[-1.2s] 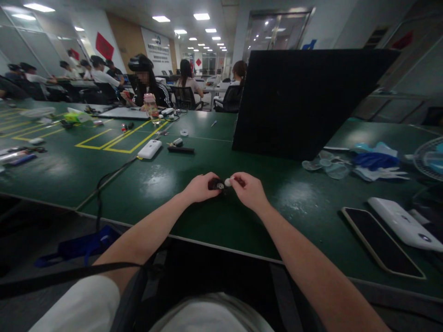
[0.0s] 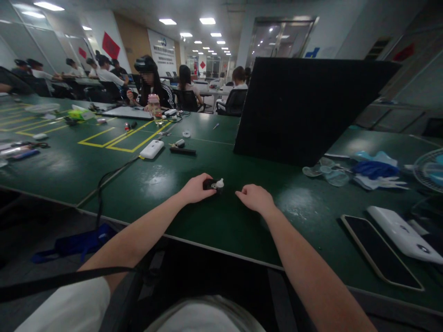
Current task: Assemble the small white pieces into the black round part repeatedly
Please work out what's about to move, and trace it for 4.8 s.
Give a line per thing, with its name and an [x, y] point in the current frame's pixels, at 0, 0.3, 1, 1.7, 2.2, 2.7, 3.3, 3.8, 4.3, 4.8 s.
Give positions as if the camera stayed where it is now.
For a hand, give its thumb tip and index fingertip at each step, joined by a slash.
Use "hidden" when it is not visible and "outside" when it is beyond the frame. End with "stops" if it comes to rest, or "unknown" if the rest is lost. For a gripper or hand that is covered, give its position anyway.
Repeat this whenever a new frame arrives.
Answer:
black round housing: [210, 184] [168, 171] [165, 161] [247, 191] [207, 170] [216, 183] [219, 185] [217, 186] [219, 188] [220, 189]
small white gear disc: [214, 186] [170, 171] [175, 182] [206, 195] [228, 204] [231, 184] [224, 186] [222, 186] [223, 188] [225, 189]
small white pointed piece: [219, 184] [184, 172] [227, 196] [227, 196] [227, 196] [227, 196] [227, 196] [237, 197] [230, 190] [232, 189]
left hand: [213, 191]/[213, 181] [170, 175]/[169, 165] [168, 160]/[163, 155] [254, 197]/[252, 186] [210, 174]/[207, 164] [218, 189]/[222, 178] [218, 191]/[221, 179] [217, 192]/[217, 180] [220, 194]/[219, 184] [222, 196]/[222, 185]
right hand: [236, 193]/[242, 199] [236, 195]/[241, 199] [237, 196]/[244, 200] [267, 170]/[263, 184] [227, 208]/[229, 205] [233, 183]/[230, 185] [232, 192]/[231, 184] [233, 201]/[237, 192] [232, 194]/[228, 189] [231, 193]/[229, 183]

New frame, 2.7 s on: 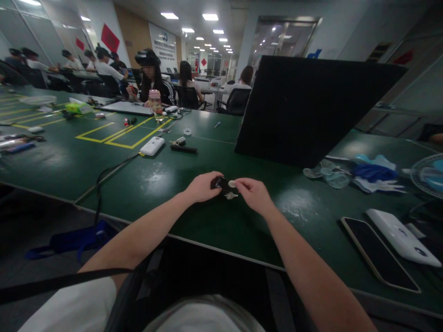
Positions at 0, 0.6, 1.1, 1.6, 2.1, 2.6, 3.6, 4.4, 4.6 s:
small white gear disc: [232, 184] [224, 185] [222, 185] [223, 187] [225, 189] [226, 191] [223, 191] [223, 190] [220, 188]
small white pointed piece: [230, 196] [230, 196] [242, 197] [237, 191] [239, 190] [234, 193] [230, 190] stops
left hand: [220, 189]/[224, 177] [220, 190]/[223, 178] [219, 191]/[219, 179] [222, 194]/[220, 183] [223, 195]/[224, 185] [225, 196]/[225, 186] [223, 198]/[225, 186] stops
right hand: [236, 183]/[232, 185] [234, 192]/[233, 184] [234, 201]/[238, 192] [234, 194]/[230, 188] [233, 193]/[231, 182] [231, 194]/[227, 190] [233, 194]/[229, 185] [234, 189]/[231, 188] [232, 189]/[230, 190]

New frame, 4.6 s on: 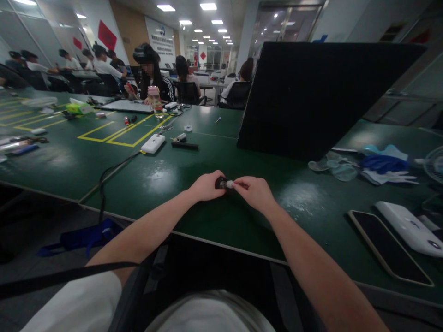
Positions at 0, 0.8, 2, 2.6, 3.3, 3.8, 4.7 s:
small white gear disc: [223, 184] [225, 186] [224, 187] [235, 206] [232, 186] [225, 185] [225, 186]
small white pointed piece: [230, 184] [233, 187] [229, 185] [228, 187] [237, 190] [243, 191] [240, 183]
left hand: [226, 190]/[224, 180] [227, 192]/[227, 181] [216, 181]/[225, 176] [216, 183]/[221, 172] [225, 189]/[227, 177] stops
right hand: [234, 185]/[233, 186] [235, 181]/[239, 190] [237, 184]/[241, 189] [225, 195]/[230, 194] [231, 190]/[230, 187] [243, 182]/[238, 175] [239, 185]/[239, 184]

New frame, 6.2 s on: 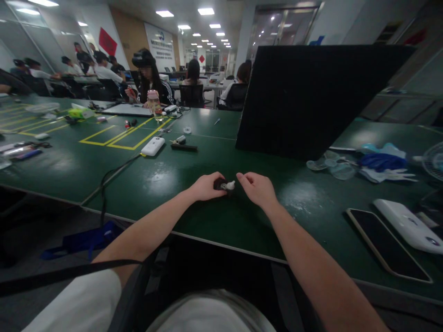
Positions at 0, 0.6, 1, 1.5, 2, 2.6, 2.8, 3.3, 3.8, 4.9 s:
black round housing: [220, 184] [164, 169] [146, 151] [200, 163] [243, 186] [215, 173] [220, 181] [224, 181] [222, 182] [221, 178]
small white gear disc: [224, 186] [185, 177] [163, 172] hidden hidden [228, 190] [230, 182] [228, 184] hidden [223, 179]
small white pointed piece: [230, 185] [170, 169] [172, 166] hidden hidden hidden [243, 189] [249, 192] hidden [243, 195]
left hand: [225, 193]/[225, 181] [163, 173]/[167, 165] [152, 154]/[143, 148] [204, 168]/[199, 160] [244, 192]/[245, 179] [216, 181]/[219, 170] [222, 188]/[226, 177] [226, 189]/[227, 179] [227, 190]/[228, 179] [223, 184]/[221, 173]
right hand: [236, 175]/[241, 185] [231, 184]/[237, 189] [229, 186]/[237, 191] [241, 172]/[245, 187] [260, 162]/[253, 176] [228, 191]/[226, 189] [231, 184]/[229, 184] [243, 193]/[235, 188] [228, 187]/[227, 186] [245, 196]/[239, 193]

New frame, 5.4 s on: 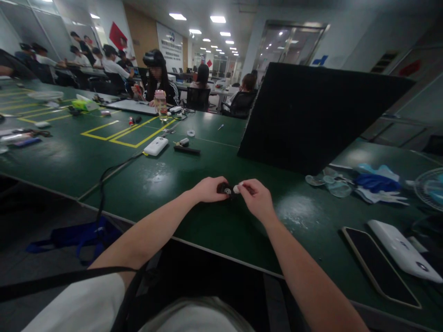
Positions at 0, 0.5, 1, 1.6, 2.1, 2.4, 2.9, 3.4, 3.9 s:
black round housing: [224, 189] [223, 188] [222, 188] [218, 184] [167, 166] [154, 152] [203, 165] [249, 198] [209, 178]
small white gear disc: [228, 191] [227, 191] [227, 192] [221, 186] [183, 175] [162, 169] [184, 179] [205, 189] [226, 199]
small white pointed piece: [237, 189] [234, 191] [233, 192] [229, 188] [173, 170] [173, 167] hidden hidden hidden
left hand: [227, 197]/[228, 186] [228, 197]/[229, 187] [227, 197]/[229, 187] [219, 191]/[220, 181] [166, 171]/[174, 164] [160, 153]/[154, 147] [205, 168]/[200, 161] [252, 205]/[251, 192] [212, 182]/[210, 172]
right hand: [240, 186]/[239, 187] [235, 190]/[236, 192] [235, 190]/[234, 190] [249, 178]/[247, 196] [245, 181]/[244, 197] [243, 183]/[243, 198] [250, 179]/[248, 195] [271, 174]/[257, 186] [224, 202]/[221, 197]

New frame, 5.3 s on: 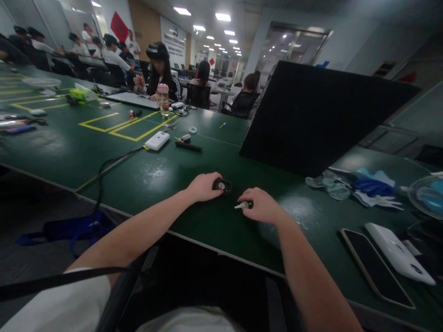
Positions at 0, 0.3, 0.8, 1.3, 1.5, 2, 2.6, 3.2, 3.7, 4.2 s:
black round housing: [221, 185] [222, 190] [220, 187] [220, 188] [220, 189] [221, 188] [170, 165] [145, 154] [189, 161] [259, 199]
small white gear disc: [221, 185] [224, 191] [224, 190] [224, 190] [224, 191] [224, 190] [172, 166] [153, 165] hidden hidden
small white pointed piece: [242, 205] [244, 183] [231, 191] [231, 190] [230, 191] [231, 191] [179, 166] [162, 167] hidden hidden
left hand: [222, 191]/[222, 181] [225, 196]/[225, 185] [226, 196]/[225, 185] [225, 197]/[225, 185] [226, 197]/[225, 185] [225, 196]/[225, 185] [174, 171]/[176, 160] [148, 157]/[145, 147] [191, 162]/[187, 155] [262, 207]/[259, 193]
right hand: [243, 206]/[237, 201] [241, 188]/[241, 187] [235, 189]/[233, 190] [235, 189]/[233, 190] [232, 191]/[231, 192] [242, 185]/[243, 192] [239, 189]/[240, 194] [238, 192]/[239, 195] [239, 191]/[240, 196] [274, 172]/[262, 182]

